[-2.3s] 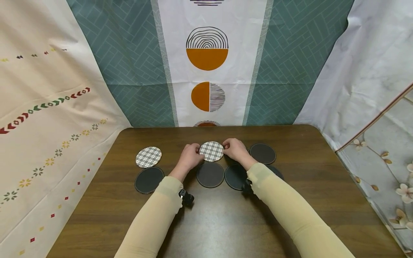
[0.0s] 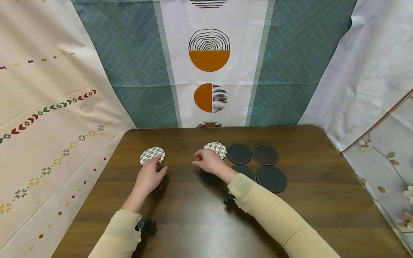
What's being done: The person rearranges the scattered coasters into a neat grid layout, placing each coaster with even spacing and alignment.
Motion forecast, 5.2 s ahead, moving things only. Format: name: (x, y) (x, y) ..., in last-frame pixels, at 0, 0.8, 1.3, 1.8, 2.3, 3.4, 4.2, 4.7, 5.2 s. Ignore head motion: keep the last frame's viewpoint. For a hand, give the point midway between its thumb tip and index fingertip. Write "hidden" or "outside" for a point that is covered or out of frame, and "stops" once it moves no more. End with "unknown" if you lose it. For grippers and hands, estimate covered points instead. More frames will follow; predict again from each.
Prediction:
black round coaster: (154, 181) (154, 181) (154, 181) (153, 180) (153, 179) (155, 177) (165, 170) (178, 165) (186, 167)
left hand: (162, 163) (147, 171) (140, 176) (138, 178) (139, 179) (143, 177) (151, 172) (164, 168) (172, 168)
right hand: (191, 160) (179, 168) (171, 173) (168, 175) (168, 181) (165, 177) (176, 167) (190, 162) (197, 164)

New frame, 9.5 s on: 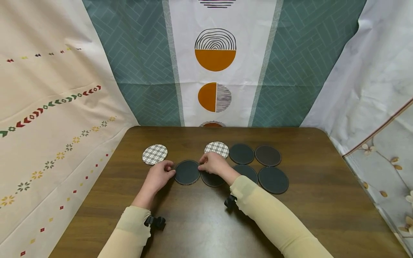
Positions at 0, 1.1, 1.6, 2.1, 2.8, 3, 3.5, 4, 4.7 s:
left hand: (171, 169) (148, 157) (143, 153) (141, 152) (144, 152) (144, 153) (145, 155) (147, 157) (150, 158)
right hand: (197, 166) (183, 156) (180, 153) (178, 152) (178, 151) (177, 151) (175, 152) stops

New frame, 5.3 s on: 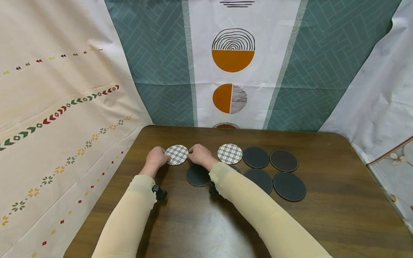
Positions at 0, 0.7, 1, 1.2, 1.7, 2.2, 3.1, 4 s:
white plaid round coaster: (176, 155) (177, 154) (178, 153) (179, 151) (187, 146) (196, 145) (204, 147) (205, 150)
left hand: (166, 157) (166, 157) (166, 155) (167, 153) (174, 148) (182, 146) (191, 148) (192, 151)
right hand: (186, 153) (187, 155) (187, 152) (188, 149) (196, 142) (206, 142) (214, 144) (214, 148)

